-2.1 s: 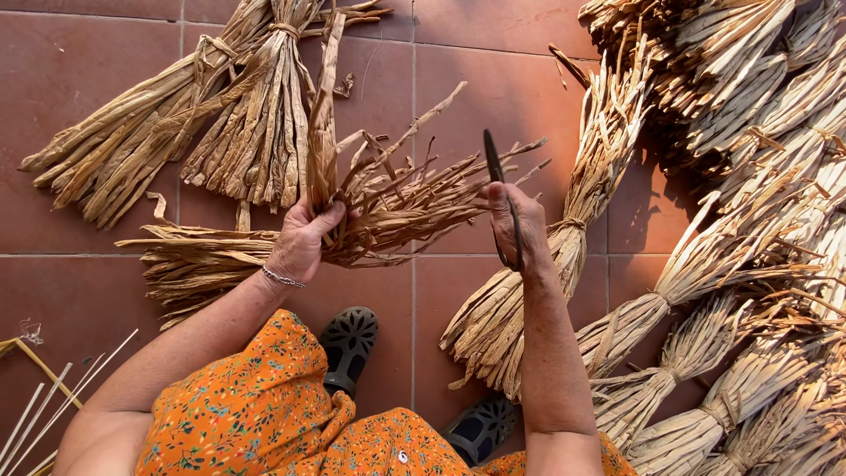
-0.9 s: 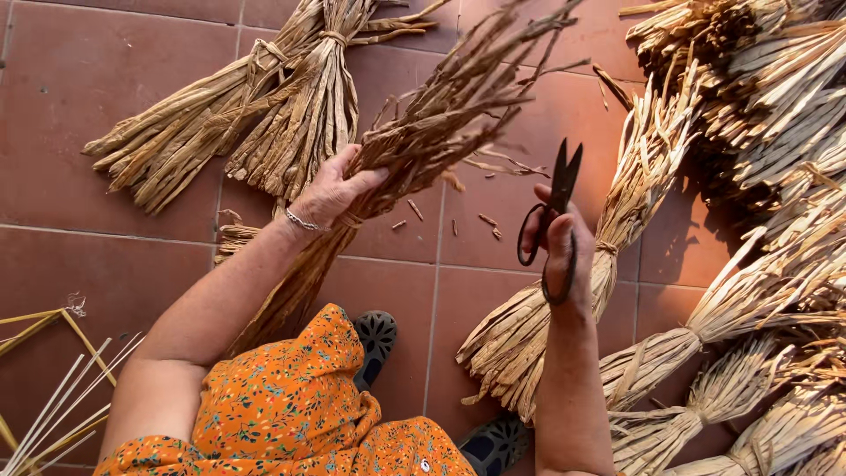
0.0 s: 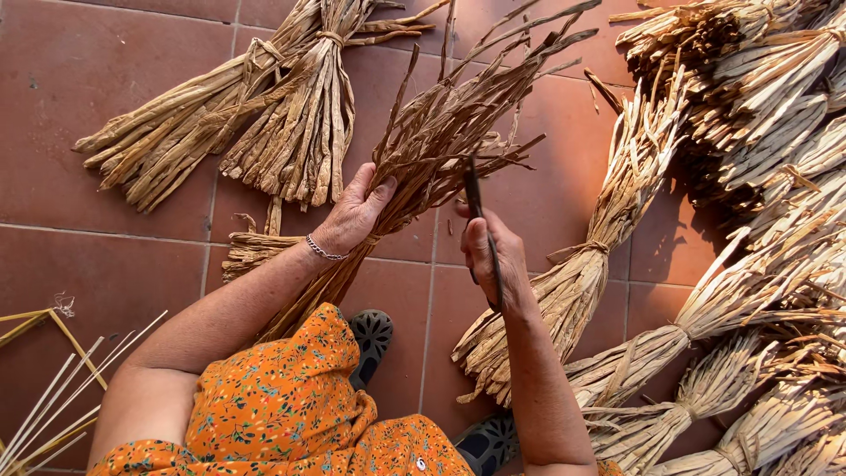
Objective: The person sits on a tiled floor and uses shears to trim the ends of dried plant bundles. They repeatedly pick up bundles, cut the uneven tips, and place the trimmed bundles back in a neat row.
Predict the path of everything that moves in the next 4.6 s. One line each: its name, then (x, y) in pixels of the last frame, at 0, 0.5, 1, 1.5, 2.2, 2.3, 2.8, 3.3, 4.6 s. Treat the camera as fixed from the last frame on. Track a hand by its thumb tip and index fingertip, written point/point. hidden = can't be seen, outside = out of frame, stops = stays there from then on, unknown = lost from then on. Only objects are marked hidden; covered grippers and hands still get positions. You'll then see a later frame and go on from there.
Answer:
black metal shears: (481, 230) (456, 229) (472, 222) (468, 223) (466, 221) (465, 221) (490, 221) (480, 221) (478, 216)
tied brown dried stalk bundle with ragged tips: (366, 227) (369, 229) (376, 232) (377, 230) (375, 230) (375, 230) (366, 230) (364, 236) (348, 233)
left hand: (389, 182)/(398, 175) (393, 180)/(401, 175) (403, 184)/(407, 183) (393, 179)/(402, 174) (409, 208)/(402, 173) (406, 211)/(402, 179) (387, 188)/(392, 169) (387, 203)/(392, 175) (354, 187)/(364, 177)
right hand: (477, 222)/(460, 212) (465, 221)/(436, 218) (467, 222)/(454, 212) (442, 227)/(477, 206) (444, 225)/(475, 205) (442, 223)/(474, 203) (478, 219)/(480, 204) (464, 217)/(475, 203) (472, 204)/(466, 210)

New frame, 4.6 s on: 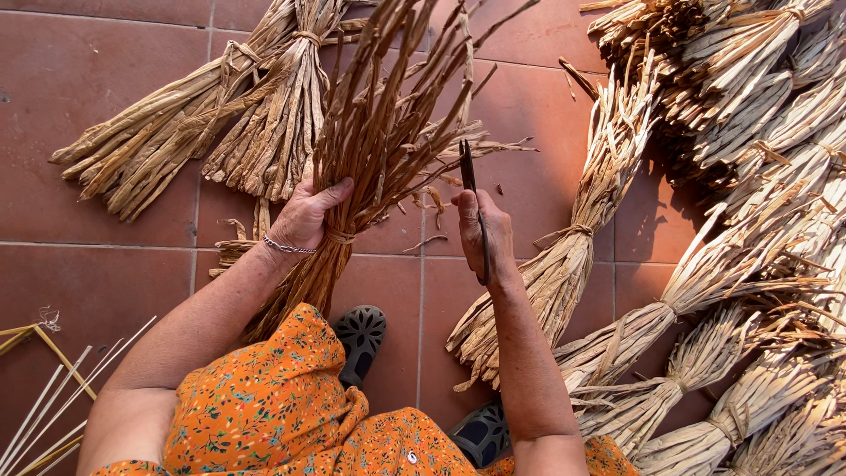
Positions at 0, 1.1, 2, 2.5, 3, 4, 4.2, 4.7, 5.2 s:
black metal shears: (472, 205) (456, 214) (483, 210) (479, 199) (489, 196) (490, 192) (493, 190) (496, 197) (514, 191)
tied brown dried stalk bundle with ragged tips: (341, 229) (348, 226) (351, 221) (358, 236) (357, 241) (357, 245) (357, 242) (360, 246) (370, 239)
left hand: (346, 181)/(355, 171) (349, 177)/(356, 166) (358, 178)/(361, 158) (376, 204)/(377, 180) (379, 214)/(382, 184) (375, 217)/(378, 194) (373, 214)/(375, 190) (380, 222)/(384, 200) (394, 215)/(392, 182)
right hand: (466, 193)/(459, 200) (485, 195)/(432, 207) (475, 203)/(462, 186) (456, 191)/(473, 175) (463, 191)/(494, 168) (486, 177)/(476, 202) (497, 172)/(472, 189) (487, 175)/(483, 183) (500, 183)/(501, 170)

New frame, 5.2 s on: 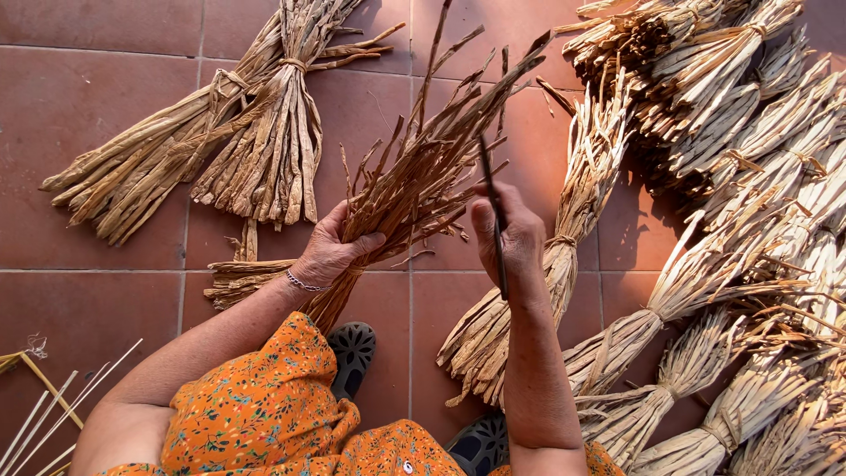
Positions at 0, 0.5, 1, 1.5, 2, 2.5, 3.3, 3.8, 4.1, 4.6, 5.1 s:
black metal shears: (493, 212) (471, 220) (470, 226) (448, 222) (451, 227) (463, 220) (522, 216) (462, 225) (462, 225) (462, 222) (451, 226)
tied brown dried stalk bundle with ragged tips: (356, 262) (356, 260) (362, 257) (363, 259) (362, 262) (366, 260) (354, 214) (349, 228) (347, 238) stops
left hand: (379, 237)/(376, 205) (384, 235)/(380, 208) (376, 212)/(386, 195) (389, 227)/(393, 203) (390, 235)/(394, 208) (404, 251)/(396, 202) (348, 183)/(355, 166) (340, 195)/(350, 179) (341, 207)/(353, 189) (349, 210)/(358, 188) (365, 237)/(361, 187)
right hand: (479, 204)/(480, 191) (445, 221)/(465, 196) (476, 221)/(443, 210) (449, 210)/(424, 216) (459, 206)/(425, 225) (459, 210)/(443, 223) (544, 203)/(504, 193) (444, 209)/(462, 201) (449, 206)/(458, 202) (465, 210)/(444, 211) (438, 214)/(445, 204)

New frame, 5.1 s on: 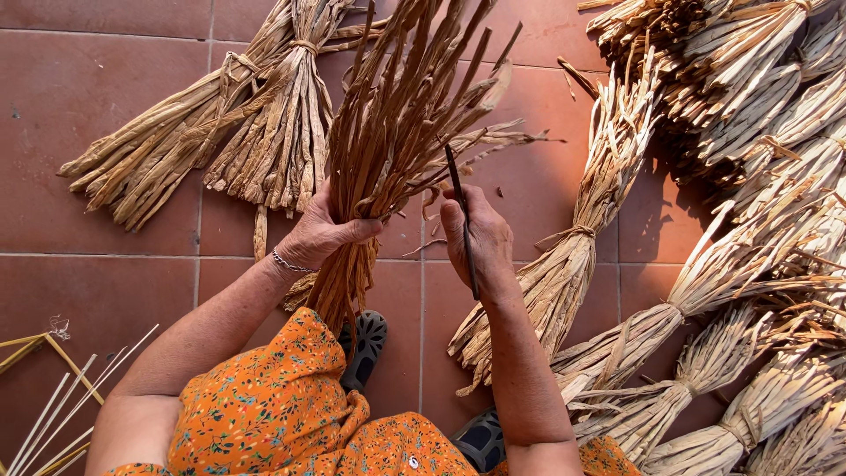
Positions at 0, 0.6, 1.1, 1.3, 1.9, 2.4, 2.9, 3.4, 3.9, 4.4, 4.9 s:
black metal shears: (461, 214) (446, 222) (471, 213) (498, 213) (488, 204) (521, 205) (544, 198) (505, 207) (424, 227) (455, 214) (477, 200)
tied brown dried stalk bundle with ragged tips: (356, 227) (358, 223) (360, 224) (357, 221) (350, 223) (318, 214) (307, 217) (282, 187) (278, 186) (286, 181) (281, 186)
left hand: (374, 226)/(370, 176) (367, 212)/(367, 184) (372, 220)/(373, 188) (368, 211)/(370, 184) (358, 208)/(359, 183) (319, 199)/(326, 177) (303, 200)/(314, 178) (277, 157)/(288, 137) (263, 152)/(284, 138) (277, 148)/(292, 132) (271, 155)/(293, 134)
right hand: (447, 203)/(455, 193) (482, 208)/(416, 221) (504, 196)/(447, 203) (536, 211)/(475, 200) (485, 194)/(477, 181) (553, 191)/(506, 187) (572, 184)/(525, 187) (535, 190)/(487, 189) (419, 201)/(404, 207) (457, 202)/(441, 193) (478, 193)/(462, 193)

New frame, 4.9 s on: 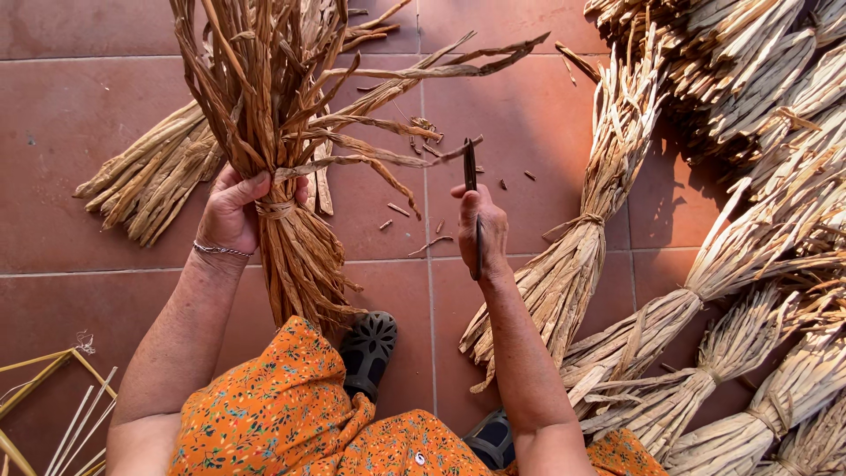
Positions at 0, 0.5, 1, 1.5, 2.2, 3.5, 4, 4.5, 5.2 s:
black metal shears: (472, 201) (529, 194) (584, 180) (550, 153) (575, 154) (539, 259) (541, 194) (479, 248) (508, 329)
tied brown dried stalk bundle with ragged tips: (276, 205) (295, 210) (300, 213) (307, 194) (318, 176) (469, 84) (450, 106) (449, 140) (543, 184)
tied pale dried stalk bundle: (591, 219) (591, 219) (591, 219) (591, 219) (591, 219) (549, 197) (515, 122) (488, 135) (575, 211)
left hand: (264, 176)/(284, 153) (308, 192)/(317, 168) (313, 190)/(319, 163) (320, 171)/(327, 135) (321, 154)/(326, 122) (440, 188)/(383, 117) (387, 200)/(376, 173) (425, 246)/(407, 208) (448, 294)/(450, 238)
right hand: (472, 194)/(458, 195) (565, 176)/(511, 182) (613, 165)/(569, 146) (539, 131)/(532, 126) (588, 133)/(545, 146) (519, 242)/(545, 238) (518, 161)/(534, 175) (459, 223)/(484, 217) (506, 299)/(531, 288)

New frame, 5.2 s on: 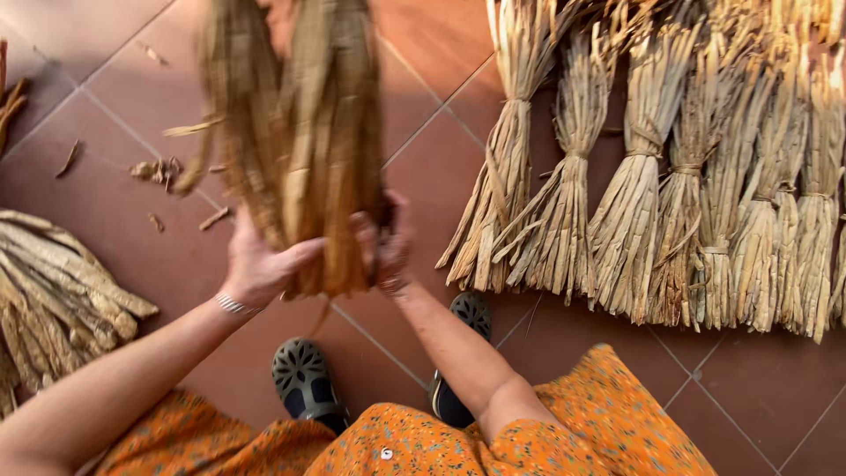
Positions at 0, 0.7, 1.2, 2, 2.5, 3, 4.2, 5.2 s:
black metal shears: (383, 231) (433, 228) (495, 139) (526, 109) (549, 86) (260, 127) (297, 130) (299, 116)
tied brown dried stalk bundle with ragged tips: (245, 93) (348, 120) (350, 121) (324, 98) stops
tied pale dried stalk bundle: (330, 86) (434, 117) (426, 96) stops
short tied dried stalk bundle: (576, 157) (576, 157) (576, 157) (579, 172) (511, 65) (162, 117) (115, 257) (92, 285)
left hand: (321, 243)/(283, 196) (333, 226)/(318, 220) (316, 243)/(292, 212) (277, 228)/(262, 198) (377, 134)/(366, 100) (207, 59)/(223, 44) (185, 239)/(145, 215) (171, 268)/(124, 242)
right hand: (359, 210)/(375, 182) (419, 220)/(438, 210) (475, 120)/(484, 130) (555, 155)/(592, 146) (520, 79)/(520, 31) (210, 68)/(195, 59) (274, 141)/(287, 103) (276, 114)/(277, 100)

